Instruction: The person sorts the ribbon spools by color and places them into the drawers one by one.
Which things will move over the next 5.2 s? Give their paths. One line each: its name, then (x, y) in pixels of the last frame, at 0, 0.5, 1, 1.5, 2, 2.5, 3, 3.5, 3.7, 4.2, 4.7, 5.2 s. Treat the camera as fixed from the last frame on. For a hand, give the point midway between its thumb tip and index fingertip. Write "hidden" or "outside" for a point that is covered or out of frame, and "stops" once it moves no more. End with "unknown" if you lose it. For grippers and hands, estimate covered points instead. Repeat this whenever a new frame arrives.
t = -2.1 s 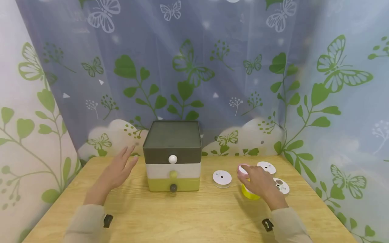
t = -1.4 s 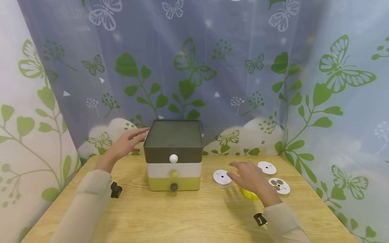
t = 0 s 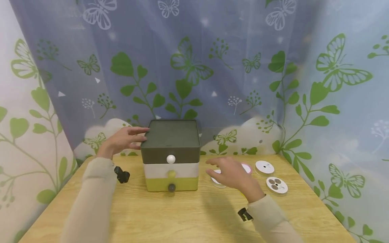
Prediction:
dark green drawer with white knob: (171, 155) (171, 155) (171, 155) (171, 155) (170, 156) (169, 156) (169, 158) (169, 160) (169, 160) (169, 164) (169, 166) (169, 167)
right hand: (206, 164) (192, 165) (180, 160) (173, 158) (171, 158) (170, 158) (170, 161) (170, 164) (170, 165) (170, 170) (170, 174) (170, 176)

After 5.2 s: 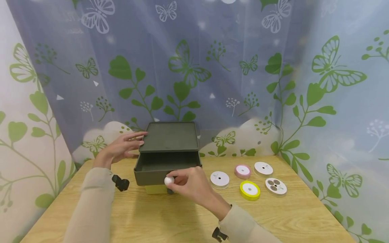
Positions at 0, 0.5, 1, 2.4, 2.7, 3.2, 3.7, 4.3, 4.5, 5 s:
dark green drawer with white knob: (168, 169) (168, 172) (168, 173) (168, 175) (167, 176) (166, 178) stops
right hand: (168, 178) (169, 182) (168, 186) (167, 189) (165, 193) (164, 199) (164, 204) (166, 203) (173, 199) (202, 169)

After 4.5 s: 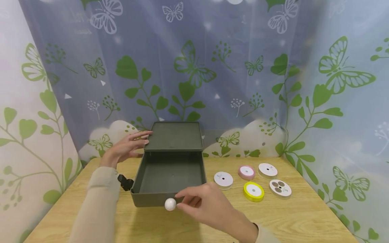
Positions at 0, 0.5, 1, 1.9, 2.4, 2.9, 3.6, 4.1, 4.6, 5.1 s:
white ribbon spool: (223, 180) (223, 180) (223, 180) (223, 180) (222, 178) (221, 177) (222, 174) (224, 171) (226, 167) (225, 164)
right hand: (178, 198) (207, 169) (216, 167) (217, 178) (218, 180) (217, 177) (217, 174) (220, 171) (221, 169) (220, 167)

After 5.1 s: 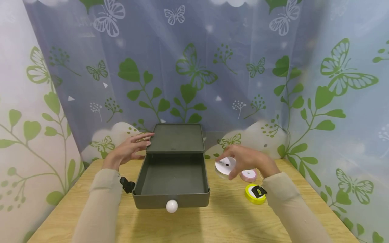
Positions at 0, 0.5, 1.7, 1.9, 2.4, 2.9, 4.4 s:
white ribbon spool: (226, 166) (224, 163) (210, 157) (206, 157) (197, 159) (188, 162) (167, 166)
right hand: (221, 168) (220, 166) (207, 159) (203, 160) (194, 163) (186, 165) (164, 169)

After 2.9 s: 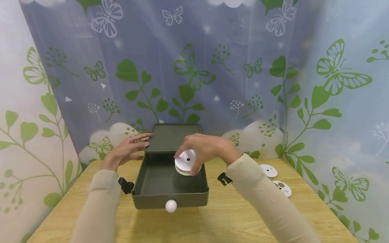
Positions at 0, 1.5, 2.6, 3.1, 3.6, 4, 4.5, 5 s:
white ribbon spool: (187, 161) (165, 166) (159, 178) (156, 180) (154, 182) stops
right hand: (185, 165) (163, 169) (156, 180) (154, 182) (154, 183) (154, 183) (156, 179) (171, 161)

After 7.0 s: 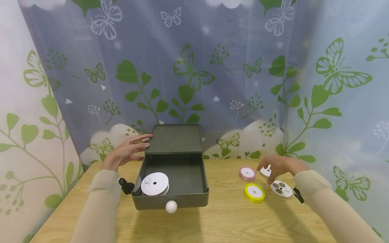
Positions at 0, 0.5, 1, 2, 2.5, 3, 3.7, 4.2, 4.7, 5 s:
white ribbon spool with round cutouts: (281, 190) (281, 190) (281, 190) (280, 189) (275, 182) (269, 172) (256, 166) (249, 163) (240, 160) (234, 157)
right hand: (259, 175) (267, 182) (272, 185) (272, 186) (269, 180) (261, 171) (249, 166) (244, 164) (236, 161) (230, 160)

